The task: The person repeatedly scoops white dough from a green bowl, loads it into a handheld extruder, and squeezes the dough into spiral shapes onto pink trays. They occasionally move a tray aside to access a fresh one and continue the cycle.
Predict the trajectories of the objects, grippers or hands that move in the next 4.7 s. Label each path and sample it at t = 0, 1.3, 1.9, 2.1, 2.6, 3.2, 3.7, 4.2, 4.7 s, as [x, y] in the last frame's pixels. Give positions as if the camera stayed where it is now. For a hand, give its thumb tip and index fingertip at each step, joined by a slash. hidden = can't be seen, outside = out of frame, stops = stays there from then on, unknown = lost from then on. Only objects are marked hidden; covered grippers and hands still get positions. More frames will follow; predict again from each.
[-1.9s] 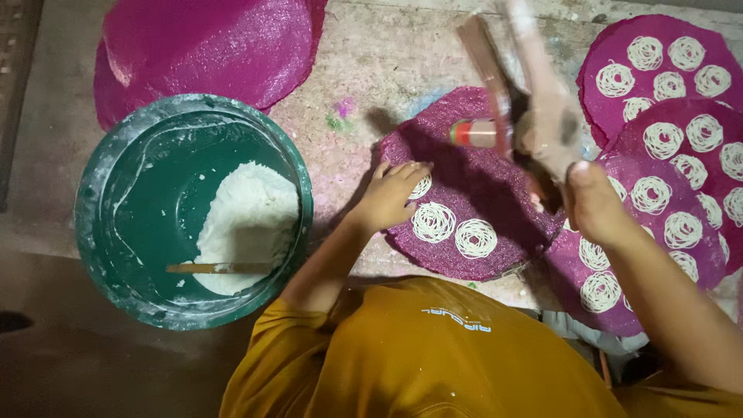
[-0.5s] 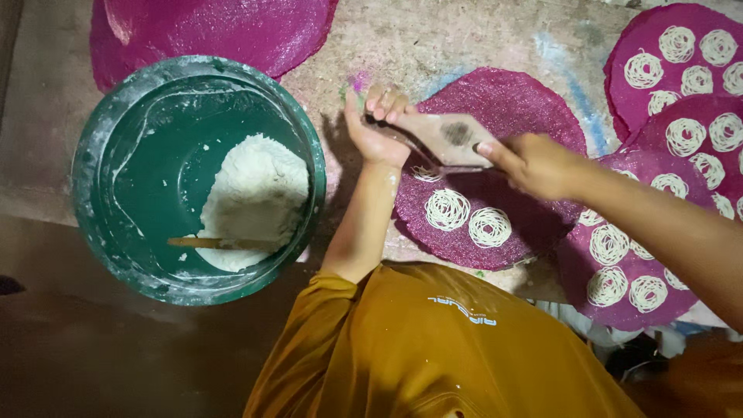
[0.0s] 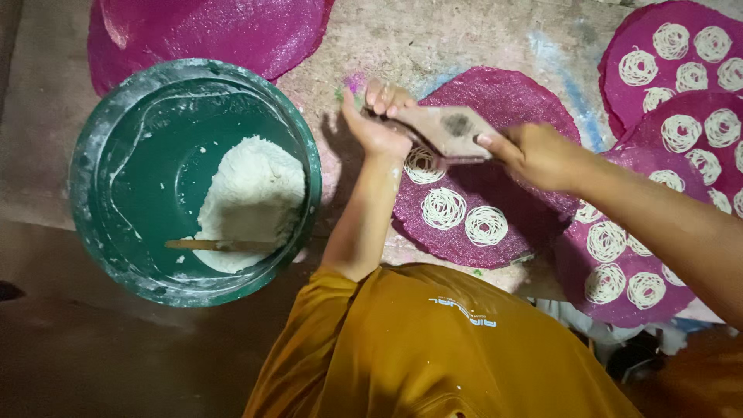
wooden dough extruder press: [450, 131] [464, 96] [453, 93] [475, 93] [486, 80] [518, 66] [576, 124] [626, 168] [638, 175]
left hand: [336, 81]/[367, 101] [374, 31]/[393, 53] [380, 27]/[383, 52] [399, 37]/[403, 60] [424, 64]/[447, 81] [438, 73]/[441, 80] [431, 115]/[446, 87] [449, 158]/[456, 148] [462, 136]/[462, 135]
right hand: [481, 138]/[502, 163] [495, 103]/[502, 120] [486, 101]/[491, 113] [506, 98]/[516, 120] [525, 89]/[532, 114] [555, 87]/[545, 123] [612, 169]/[561, 190] [650, 223]/[584, 216] [652, 234]/[590, 227]

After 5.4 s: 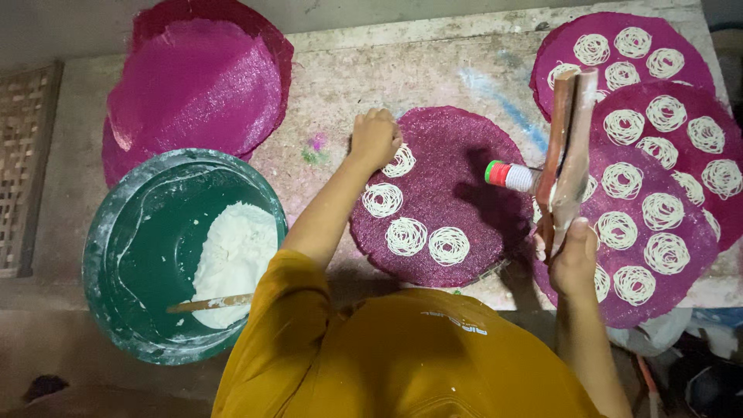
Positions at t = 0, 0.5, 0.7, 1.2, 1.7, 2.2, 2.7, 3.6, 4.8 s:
wooden dough extruder press: [563, 168] [554, 167] [549, 165] [322, 298] [272, 346] [169, 243] [116, 248] [100, 282] [161, 255]
wooden spatula stick: [212, 304] [212, 304] [212, 304] [212, 304] [212, 304] [212, 304] [212, 304] [163, 285] [204, 236]
left hand: [399, 139]/[398, 141] [391, 138]/[408, 135] [385, 137]/[409, 120] [387, 319]/[390, 316] [214, 318]/[225, 312] [216, 249]/[217, 234] [153, 244]/[125, 235] [125, 267]/[104, 271] [183, 258]/[141, 245]
right hand: [590, 220]/[542, 230] [582, 217]/[537, 225] [579, 216]/[533, 220] [393, 308]/[398, 239] [281, 328]/[298, 307] [165, 172]/[108, 161] [146, 204]/[130, 187] [200, 261]/[193, 254] [224, 218]/[245, 215]

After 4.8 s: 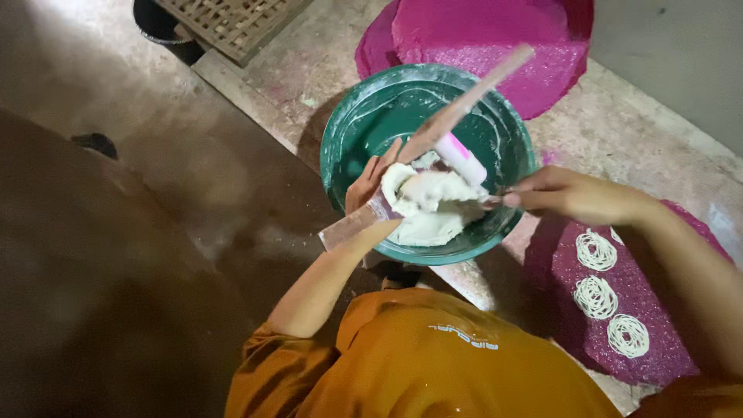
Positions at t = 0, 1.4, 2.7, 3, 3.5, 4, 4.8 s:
wooden dough extruder press: [406, 180] [404, 161] [394, 157] [387, 162] [368, 148] [370, 125] [435, 158]
wooden spatula stick: [478, 202] [405, 194] [431, 175] [426, 181] [438, 173] [427, 198] [408, 218]
left hand: [414, 194]/[408, 161] [409, 193]/[409, 153] [389, 158]/[396, 129] [391, 167]/[403, 158] [384, 157]/[376, 140] [388, 136]/[371, 97] [414, 195]/[427, 176]
right hand: [503, 200]/[494, 204] [433, 198]/[428, 188] [489, 185]/[479, 178] [480, 193]/[465, 184] [480, 192]/[470, 178] [447, 205]/[439, 183] [488, 187]/[498, 133]

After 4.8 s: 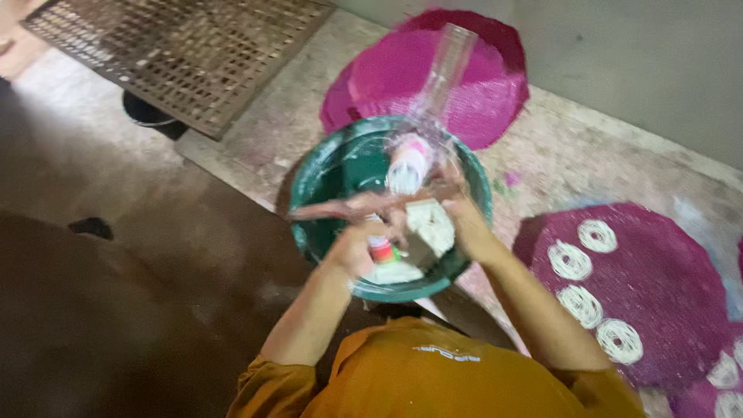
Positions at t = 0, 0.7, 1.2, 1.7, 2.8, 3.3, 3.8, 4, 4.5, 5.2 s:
wooden dough extruder press: [397, 192] [658, 288] [740, 341] [682, 309] [701, 316] [719, 316] outside [732, 374] [727, 366] [737, 370]
wooden spatula stick: [382, 248] [367, 265] stops
left hand: [387, 226]/[396, 208] [650, 344]/[658, 304] [689, 237]/outside [618, 215]/[631, 219] [626, 243]/[642, 270] [599, 295]/[610, 263] [691, 259]/[713, 281] [672, 258]/[679, 277] [662, 254]/[669, 272] [669, 310]/[672, 353]
right hand: [442, 209]/[443, 163] [719, 357]/[736, 304] outside/[709, 398] [720, 356]/[692, 396] outside/[716, 389] outside/[711, 383] outside outside outside outside

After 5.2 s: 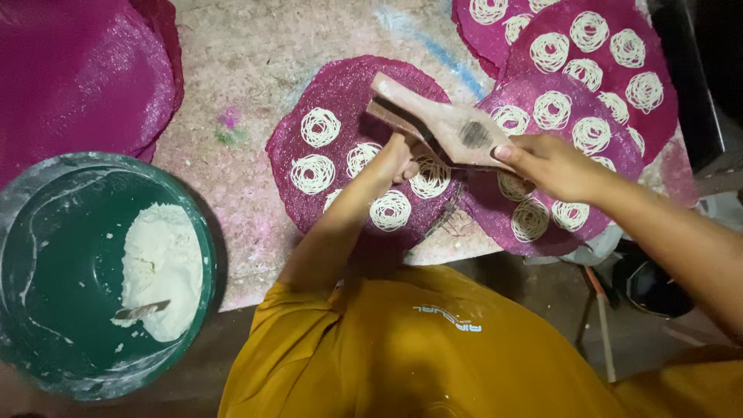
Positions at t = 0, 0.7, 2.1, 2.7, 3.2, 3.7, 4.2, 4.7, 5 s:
wooden dough extruder press: [459, 135] [461, 130] [436, 91] [448, 73] [462, 56] [389, 83] [376, 76] [390, 62] [395, 54]
left hand: [405, 117]/[437, 145] [345, 71]/[389, 49] [335, 42]/[354, 58] [392, 48]/[426, 69] [406, 117]/[389, 102] [266, 51]/[303, 64] [260, 50]/[296, 61] [300, 39]/[330, 31] [351, 64]/[374, 71]
right hand: [501, 150]/[515, 177] [503, 134]/[500, 180] [471, 97]/[488, 123] [485, 82]/[497, 103] [499, 73]/[502, 95] [421, 88]/[440, 102] [404, 81]/[420, 90] [423, 69]/[446, 78] [428, 63]/[445, 74]

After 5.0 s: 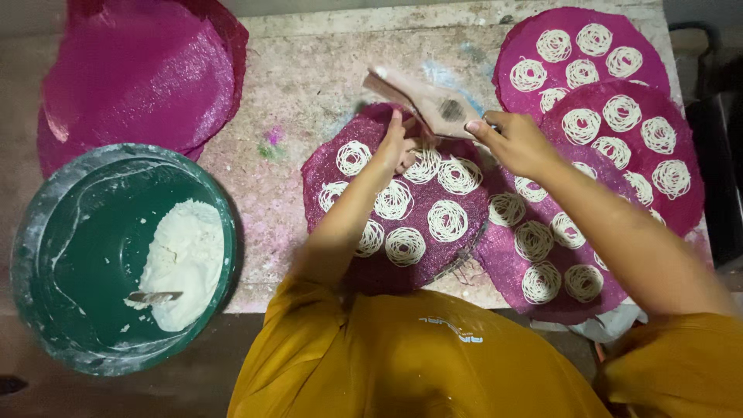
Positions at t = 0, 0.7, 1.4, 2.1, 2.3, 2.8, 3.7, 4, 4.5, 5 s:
wooden dough extruder press: [441, 110] [537, 144] [573, 212] [519, 184] [519, 183] [264, 334] [74, 322] [112, 256] [30, 260] [61, 263]
wooden spatula stick: [156, 297] [156, 297] [156, 297] [156, 297] [156, 297] [156, 297] [156, 297] [156, 297] [163, 279] [168, 264]
round pink mesh tray: [396, 199] [396, 199] [395, 209] [387, 183] [390, 179] [387, 155] stops
left hand: [399, 111]/[417, 119] [407, 154]/[423, 135] [333, 135]/[345, 139] [309, 183]/[309, 174] [335, 221]/[332, 209] [290, 302]/[278, 267] outside/[9, 351] [157, 267]/[169, 257] [81, 248]/[14, 245] [91, 253]/[38, 244]
right hand: [471, 124]/[484, 135] [567, 195]/[524, 206] [588, 271]/[539, 265] [534, 244]/[493, 239] [537, 239]/[495, 237] [333, 340]/[347, 297] [186, 240]/[162, 233] [105, 209]/[46, 194] [61, 230]/[40, 216] [59, 272]/[18, 281]

